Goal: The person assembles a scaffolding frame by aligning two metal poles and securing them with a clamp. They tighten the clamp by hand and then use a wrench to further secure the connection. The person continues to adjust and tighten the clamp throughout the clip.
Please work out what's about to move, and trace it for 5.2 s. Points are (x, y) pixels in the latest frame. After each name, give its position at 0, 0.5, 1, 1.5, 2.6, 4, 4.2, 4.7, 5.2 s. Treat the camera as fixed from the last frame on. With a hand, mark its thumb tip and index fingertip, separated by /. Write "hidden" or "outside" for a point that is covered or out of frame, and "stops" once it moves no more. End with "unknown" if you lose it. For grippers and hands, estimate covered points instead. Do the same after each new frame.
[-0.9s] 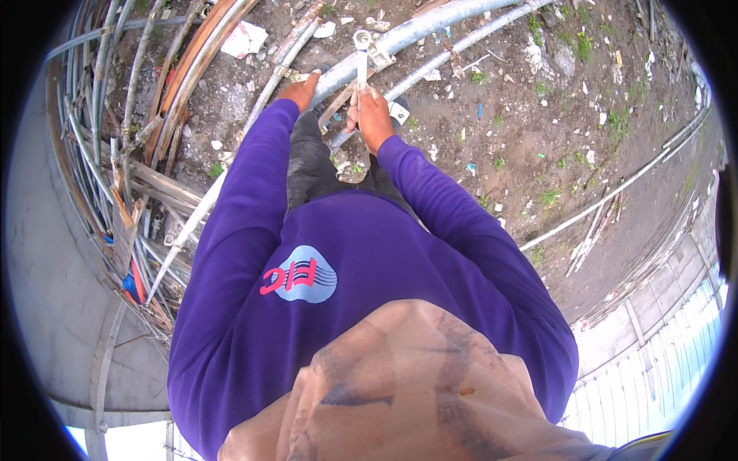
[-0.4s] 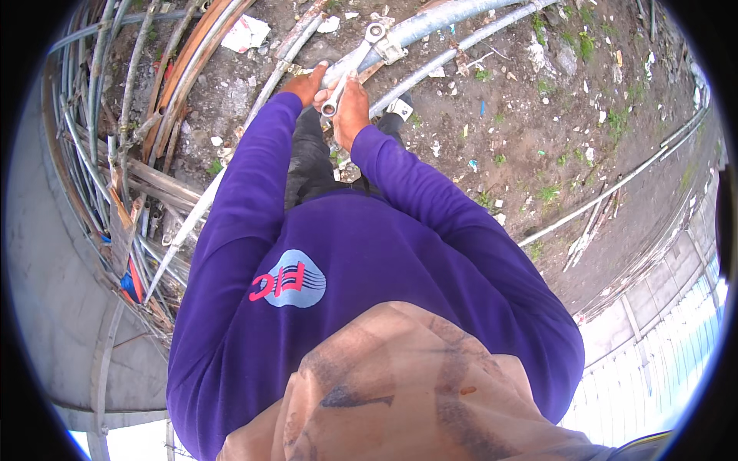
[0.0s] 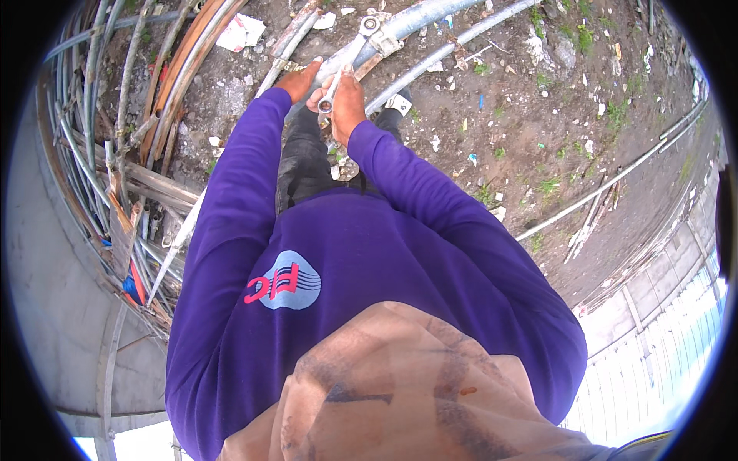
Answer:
silver ratchet wrench: (348, 61) (376, 87) (413, 104) (398, 70) (410, 74) (413, 47) (408, 57) (370, 66) (410, 43)
long galvanized scaffold pole: (330, 67) (339, 100) (353, 105) (340, 78) (338, 93) (335, 88) stops
left hand: (316, 70)/(316, 63) (330, 94)/(326, 88) (338, 98)/(320, 112) (322, 71)/(308, 87) (316, 95)/(310, 95) (315, 80)/(305, 99) (317, 74)/(308, 89) (315, 74)/(307, 86) (320, 80)/(306, 90)
right hand: (352, 68)/(329, 83) (369, 100)/(357, 121) (418, 123)/(413, 141) (410, 89)/(406, 103) (426, 91)/(435, 111) (442, 56)/(471, 69) (421, 72)/(436, 95) (366, 87)/(360, 110) (431, 58)/(455, 64)

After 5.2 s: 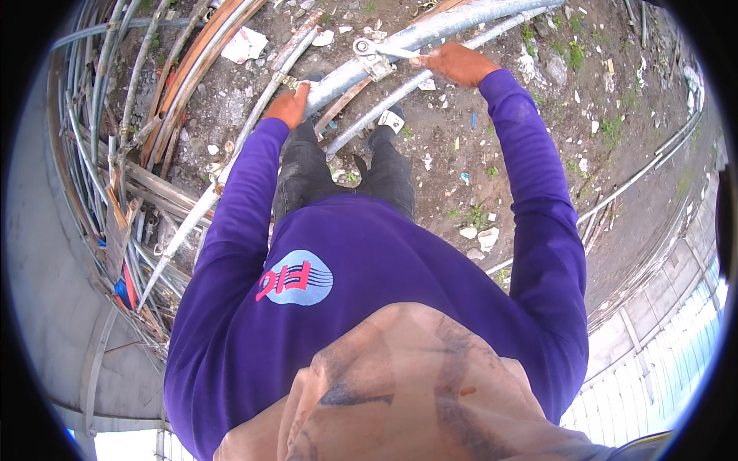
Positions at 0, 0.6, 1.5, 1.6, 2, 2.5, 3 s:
silver ratchet wrench: (393, 52) (384, 73) (372, 74) (392, 62) (385, 70) (395, 56) (387, 20)
right hand: (412, 64)/(436, 72) (391, 86)/(396, 110) (376, 97)/(374, 121) (404, 75)/(427, 94) (396, 84)/(406, 110) (416, 69)/(441, 88) outside

